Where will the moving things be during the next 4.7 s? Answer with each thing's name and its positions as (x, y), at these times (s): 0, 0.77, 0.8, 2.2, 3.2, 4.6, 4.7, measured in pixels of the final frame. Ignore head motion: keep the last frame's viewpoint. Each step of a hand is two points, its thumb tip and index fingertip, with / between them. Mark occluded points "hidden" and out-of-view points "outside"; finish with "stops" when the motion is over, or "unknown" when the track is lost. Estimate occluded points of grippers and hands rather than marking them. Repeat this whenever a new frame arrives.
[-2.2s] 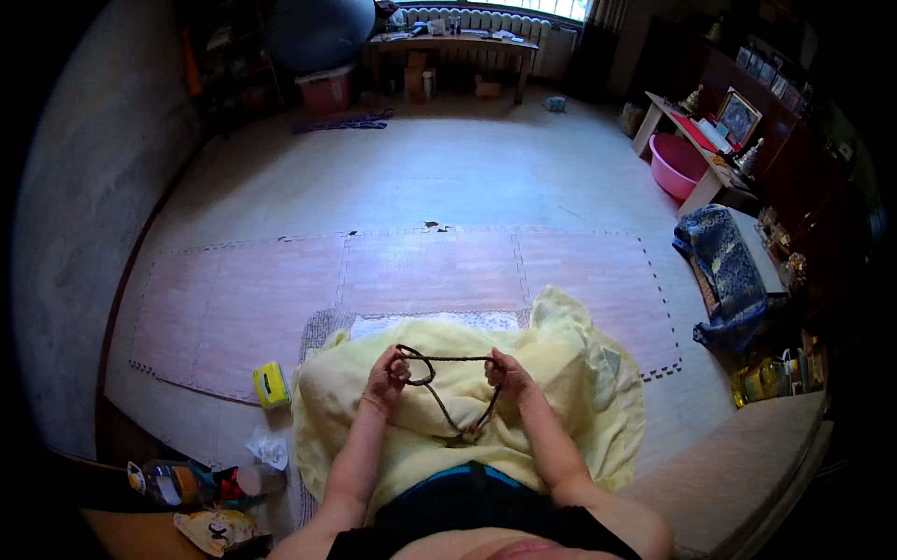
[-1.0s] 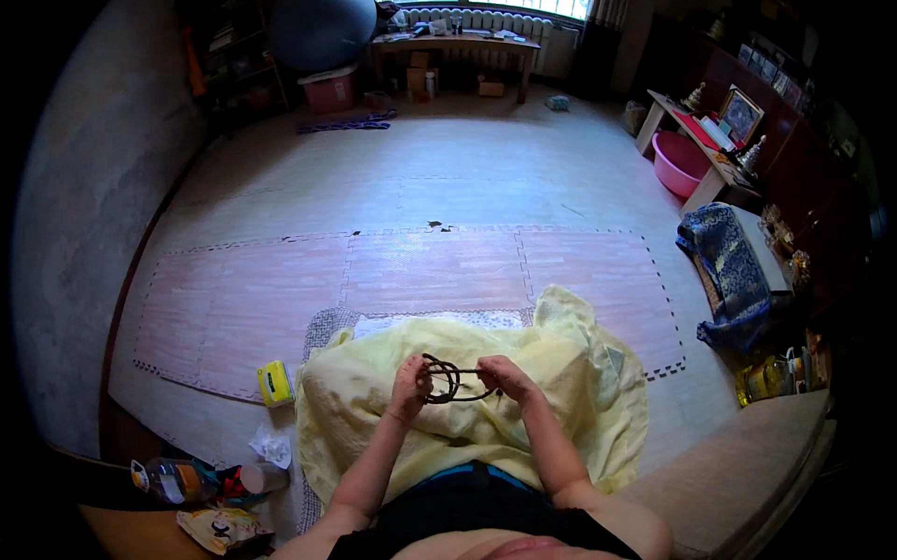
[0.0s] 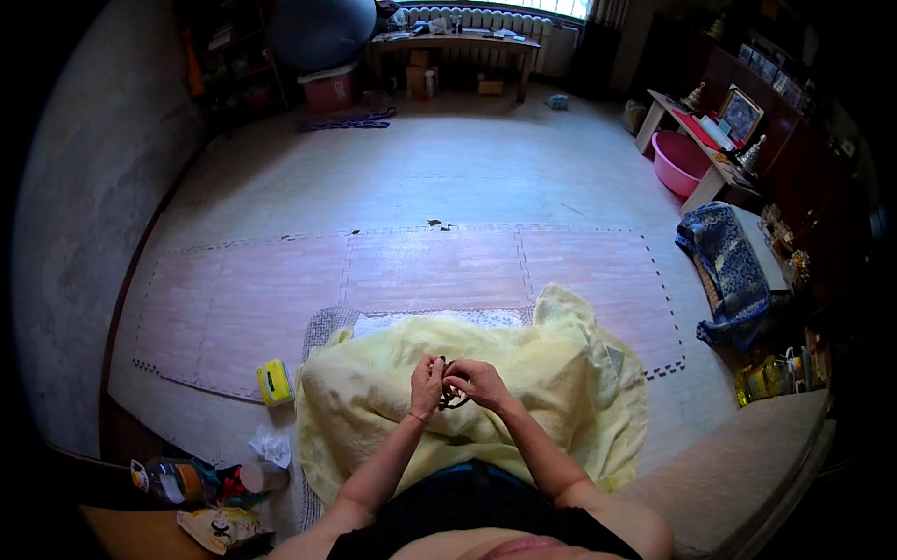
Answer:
dark brown prayer bead string: (451, 389) (453, 371) (456, 371) (465, 417) (415, 358) (420, 368) (416, 368)
left hand: (440, 356)/(444, 363) (435, 349)/(439, 355) (435, 350)/(439, 355) (452, 398)/(458, 403) (313, 335)/(330, 342) (347, 339)/(361, 345) (375, 343)/(388, 353)
right hand: (450, 380)/(451, 377) (475, 345)/(471, 361) (478, 343)/(473, 359) (482, 393)/(476, 400) (513, 348)/(503, 362) (492, 361)/(490, 368) (473, 375)/(472, 377)

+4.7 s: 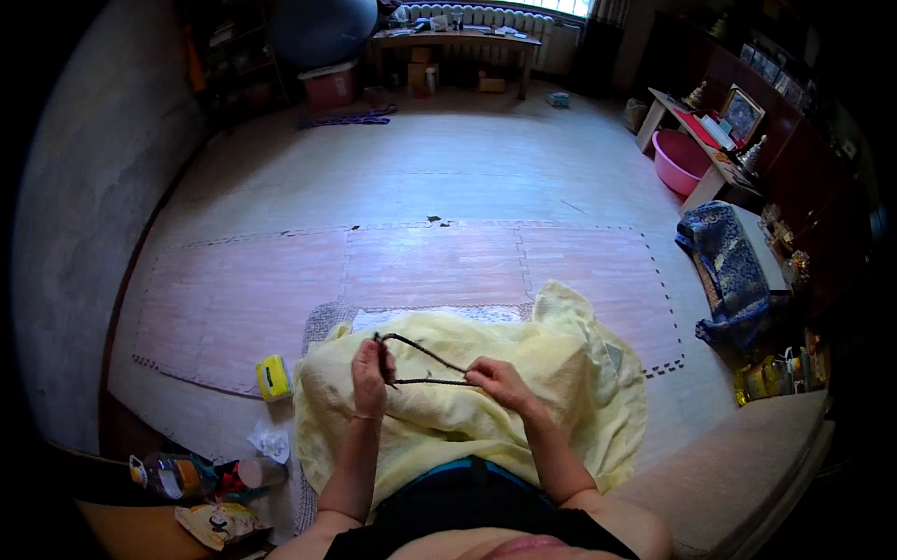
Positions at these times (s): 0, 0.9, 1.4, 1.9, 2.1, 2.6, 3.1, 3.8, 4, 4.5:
dark brown prayer bead string: (413, 363) (440, 388) (423, 367) (438, 387) (447, 396) (449, 393) (448, 394) (450, 403) (458, 399) (459, 395)
left hand: (372, 338)/(385, 348) (399, 353)/(411, 363) (363, 345)/(374, 346) (428, 367)/(432, 374) (434, 367)/(441, 380) (430, 362)/(444, 373) (425, 363)/(431, 375) (429, 367)/(436, 382) (428, 366)/(433, 385) (438, 374)/(441, 393)
right hand: (470, 370)/(470, 372) (495, 354)/(480, 374) (501, 345)/(489, 346) (446, 395)/(441, 389) (453, 389)/(457, 382) (469, 376)/(450, 379) (471, 361)/(465, 387) (459, 381)/(458, 390) (461, 380)/(458, 387) (476, 366)/(471, 376)

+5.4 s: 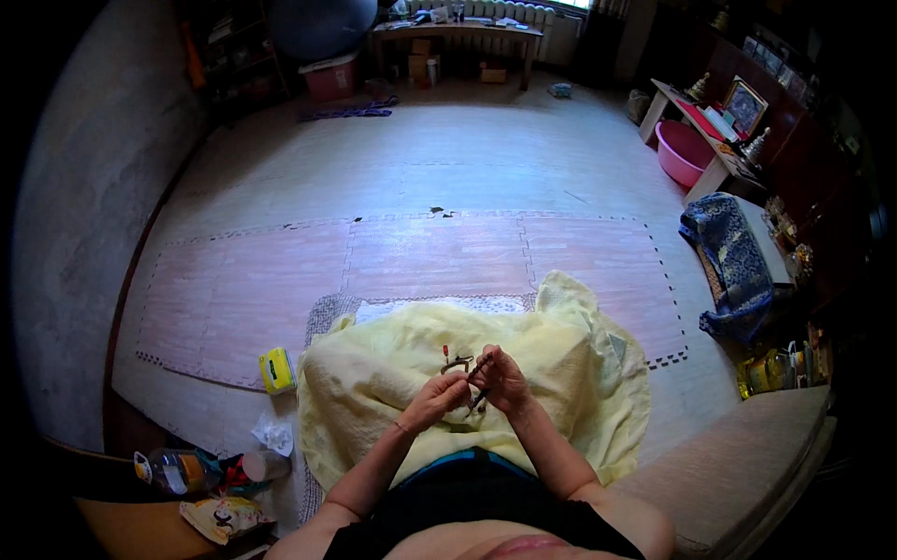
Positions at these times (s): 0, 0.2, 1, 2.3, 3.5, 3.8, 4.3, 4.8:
dark brown prayer bead string: (468, 381) (467, 383) (407, 372) (413, 368) (454, 392) (424, 370) (421, 364) (457, 389)
left hand: (463, 378)/(478, 382) (466, 384)/(482, 380) (307, 334)/(309, 349) (352, 330)/(358, 326) (438, 360)/(444, 378) (362, 343)/(366, 348) (396, 334)/(411, 347) (444, 360)/(453, 375)
right hand: (500, 342)/(490, 358) (499, 344)/(489, 357) (493, 349)/(492, 362) (463, 371)/(461, 380) (475, 372)/(481, 377) (511, 340)/(507, 357) (453, 383)/(447, 378) (457, 379)/(464, 374)

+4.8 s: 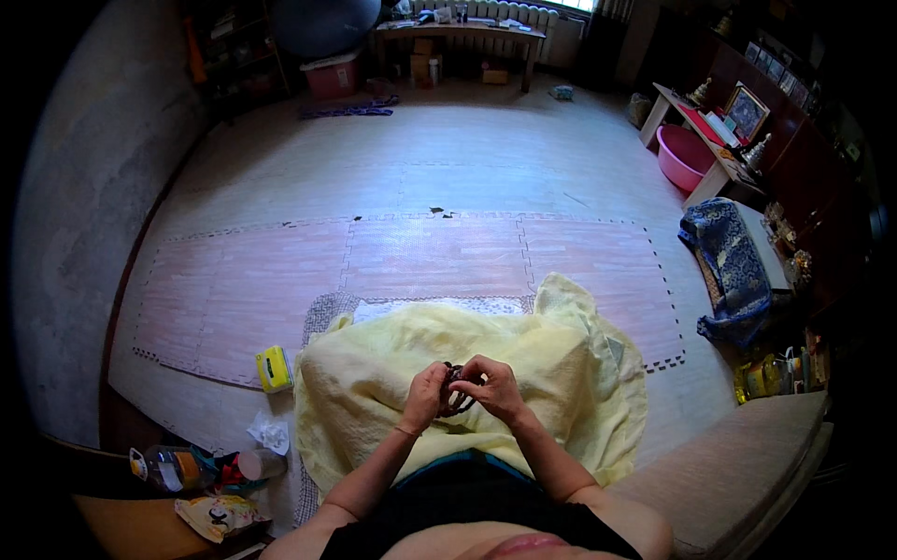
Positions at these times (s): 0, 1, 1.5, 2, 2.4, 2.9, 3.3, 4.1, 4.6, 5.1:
dark brown prayer bead string: (455, 391) (449, 380) (461, 379) (467, 377) (467, 378) (456, 364) (440, 377) (461, 393) (458, 399) (444, 401)
left hand: (443, 362)/(451, 377) (411, 351)/(425, 362) (416, 355)/(424, 377) (432, 362)/(442, 365) (435, 367)/(444, 350) (437, 368)/(451, 357) (449, 381)/(458, 390) (448, 402)/(467, 398) (453, 388)/(457, 386) (403, 368)/(405, 383)
right hand: (455, 381)/(463, 376) (477, 360)/(468, 371) (499, 347)/(485, 372) (508, 348)/(491, 367) (506, 349)/(489, 368) (484, 358)/(469, 353) (467, 372)/(454, 357) (472, 382)/(473, 389) (466, 379)/(470, 383) (468, 387)/(464, 389)

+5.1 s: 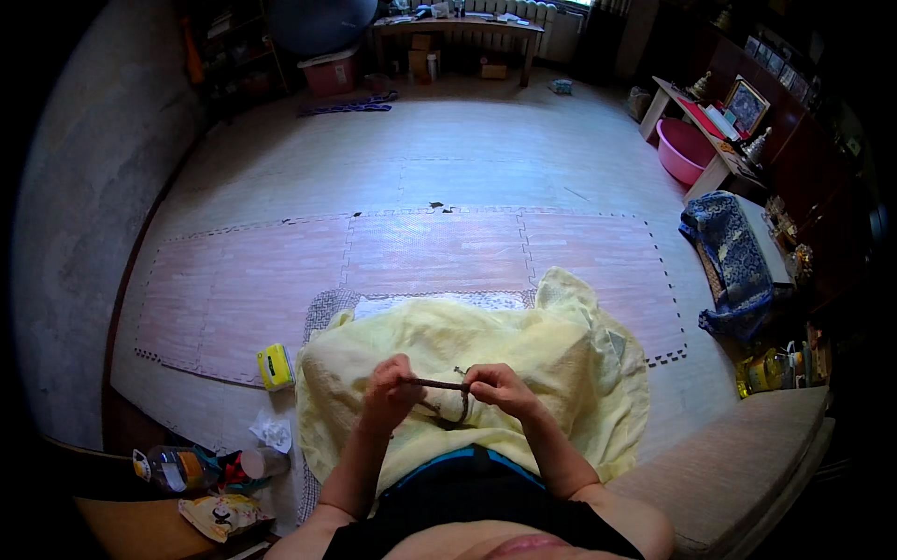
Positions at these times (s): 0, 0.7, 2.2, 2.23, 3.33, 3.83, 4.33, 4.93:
dark brown prayer bead string: (446, 396) (469, 381) (420, 363) (419, 364) (432, 374) (420, 353) (459, 370) (445, 379)
left hand: (404, 364)/(406, 379) (423, 365)/(423, 379) (296, 324)/(298, 327) (296, 323)/(298, 327) (370, 341)/(381, 353) (378, 327)/(395, 339) (451, 356)/(450, 367) (398, 343)/(409, 357)
right hand: (470, 382)/(466, 385) (536, 328)/(523, 343) (528, 330)/(517, 345) (527, 329)/(517, 345) (509, 346)/(508, 364) (472, 363)/(475, 363) (457, 380)/(465, 381) (501, 347)/(496, 372)

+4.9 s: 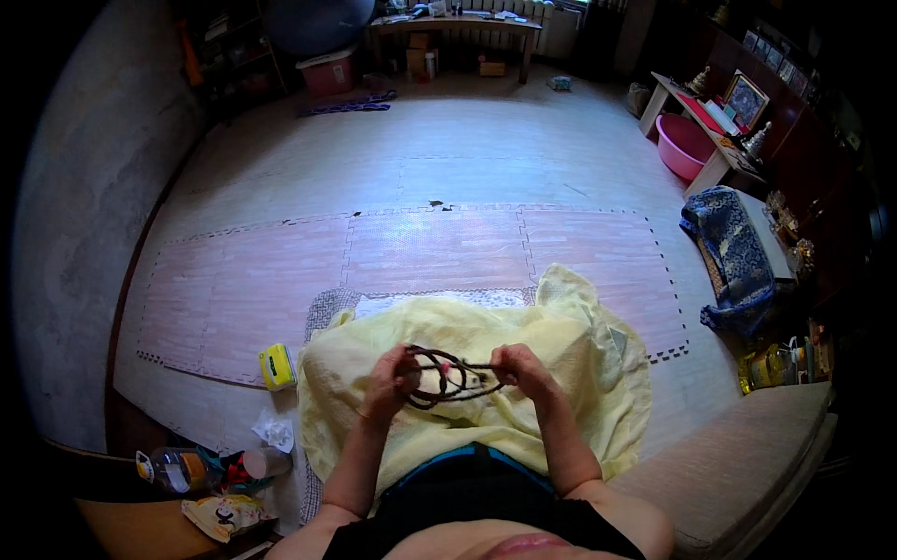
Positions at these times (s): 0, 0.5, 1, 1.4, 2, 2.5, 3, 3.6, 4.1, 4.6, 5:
dark brown prayer bead string: (444, 377) (406, 344) (449, 373) (460, 383) stops
left hand: (398, 341)/(409, 355) (359, 331)/(370, 335) (438, 351)/(440, 365) (438, 351)/(450, 367) (433, 352)/(444, 365) (433, 353)/(439, 370) (430, 348)/(447, 356) (448, 382)/(474, 360) (448, 381)/(463, 365) (450, 367)/(453, 379) (447, 370)/(450, 381)
right hand: (500, 345)/(496, 370) (477, 350)/(464, 345) (453, 381)/(450, 370) (453, 377)/(453, 344) (484, 352)/(464, 361) (505, 341)/(458, 366) (506, 332)/(459, 352) (486, 353)/(452, 347) (483, 358)/(474, 357) (482, 359)/(482, 369) (473, 354)/(476, 375)

